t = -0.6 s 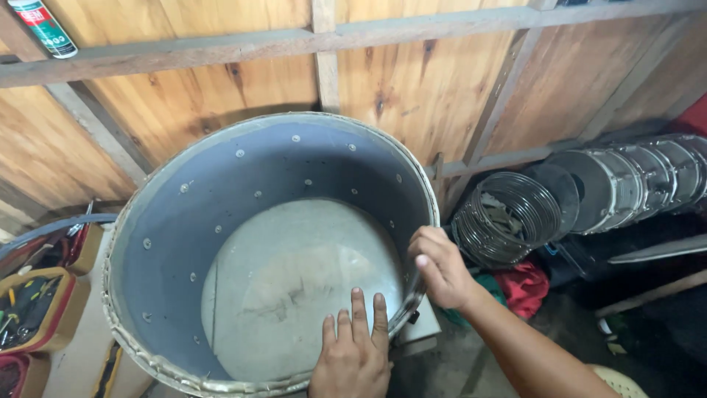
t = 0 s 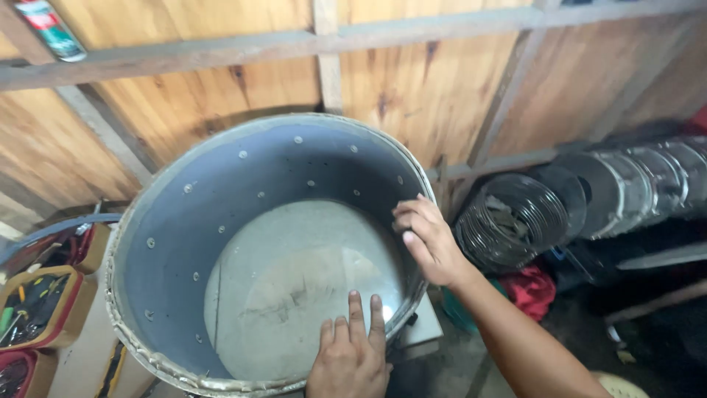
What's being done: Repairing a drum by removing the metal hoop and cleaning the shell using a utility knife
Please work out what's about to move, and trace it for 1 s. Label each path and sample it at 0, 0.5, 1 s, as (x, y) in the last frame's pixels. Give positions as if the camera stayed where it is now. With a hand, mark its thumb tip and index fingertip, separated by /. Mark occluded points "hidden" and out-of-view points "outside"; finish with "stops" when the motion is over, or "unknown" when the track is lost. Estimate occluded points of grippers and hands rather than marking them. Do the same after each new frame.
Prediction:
left hand: (391, 366)/(376, 295) (389, 364)/(376, 296) (375, 315)/(375, 293)
right hand: (400, 230)/(387, 223) (519, 124)/(480, 121) (417, 84)/(410, 77)

